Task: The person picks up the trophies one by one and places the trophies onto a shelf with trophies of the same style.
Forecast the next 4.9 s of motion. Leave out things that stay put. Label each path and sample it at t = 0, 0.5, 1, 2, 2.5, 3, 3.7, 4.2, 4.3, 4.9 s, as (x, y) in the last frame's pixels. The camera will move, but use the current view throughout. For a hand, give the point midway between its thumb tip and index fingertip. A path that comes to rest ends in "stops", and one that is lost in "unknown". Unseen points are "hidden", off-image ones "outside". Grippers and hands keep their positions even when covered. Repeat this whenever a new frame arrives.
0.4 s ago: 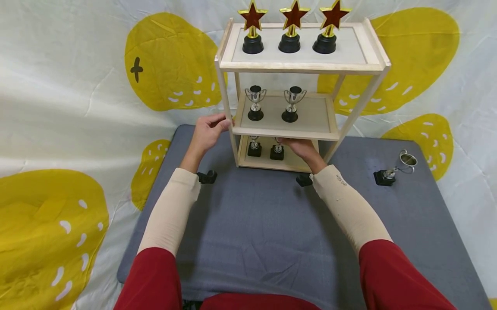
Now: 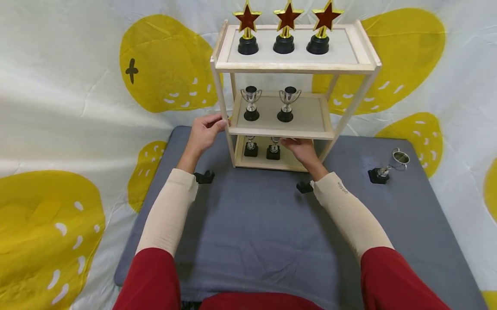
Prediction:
right hand: (290, 132) (300, 145) (305, 153) (319, 161) (331, 163) (350, 161) (381, 155) (402, 151) (405, 151) (407, 152)

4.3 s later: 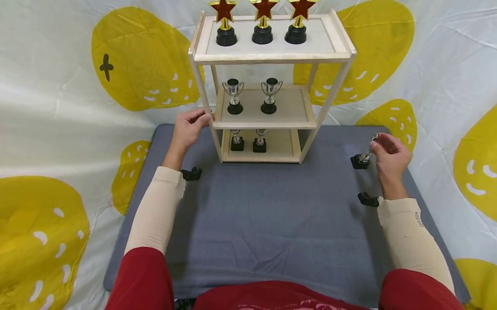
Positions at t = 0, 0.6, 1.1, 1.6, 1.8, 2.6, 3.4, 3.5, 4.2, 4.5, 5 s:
silver cup trophy with square black base: (369, 154) (369, 154) (370, 154) (371, 154) (371, 155) (371, 155) (366, 154) (364, 154) (358, 155) (354, 156) (350, 157)
right hand: (383, 137) (385, 139) (384, 139) (386, 140) (384, 140) (384, 141) (378, 141) (376, 140) (370, 141) (366, 142) (361, 144)

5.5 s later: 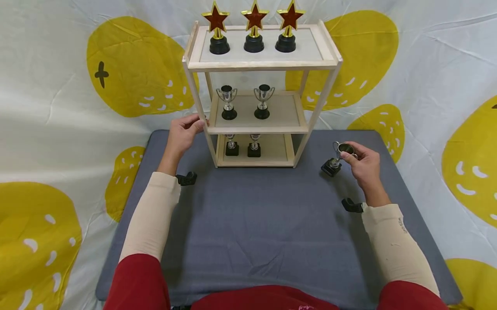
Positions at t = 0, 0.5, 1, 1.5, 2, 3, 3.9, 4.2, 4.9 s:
silver cup trophy with square black base: (338, 160) (334, 161) (328, 163) (321, 166) (316, 167) (302, 169) (288, 167) (285, 165) (278, 161)
right hand: (349, 148) (345, 149) (339, 152) (332, 155) (326, 157) (311, 158) (295, 157) (292, 155) (286, 149)

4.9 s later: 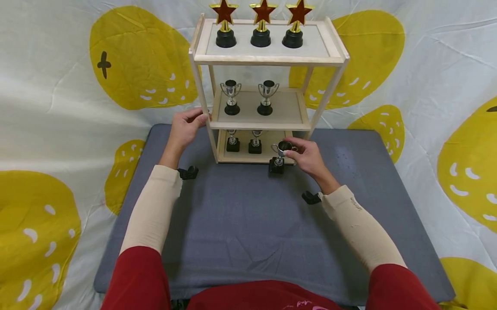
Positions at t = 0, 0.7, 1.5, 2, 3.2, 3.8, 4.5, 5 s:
silver cup trophy with square black base: (280, 158) (278, 154) (278, 149) (279, 146) (278, 144) stops
right hand: (289, 146) (287, 142) (286, 137) (286, 134) (285, 129) (286, 126) stops

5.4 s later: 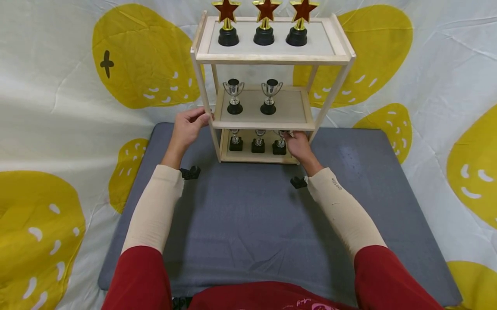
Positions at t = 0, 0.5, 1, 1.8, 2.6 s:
left hand: (215, 111) (215, 111) (215, 111) (210, 115) (200, 123)
right hand: (290, 123) (287, 124) (288, 125) (292, 141) (335, 144)

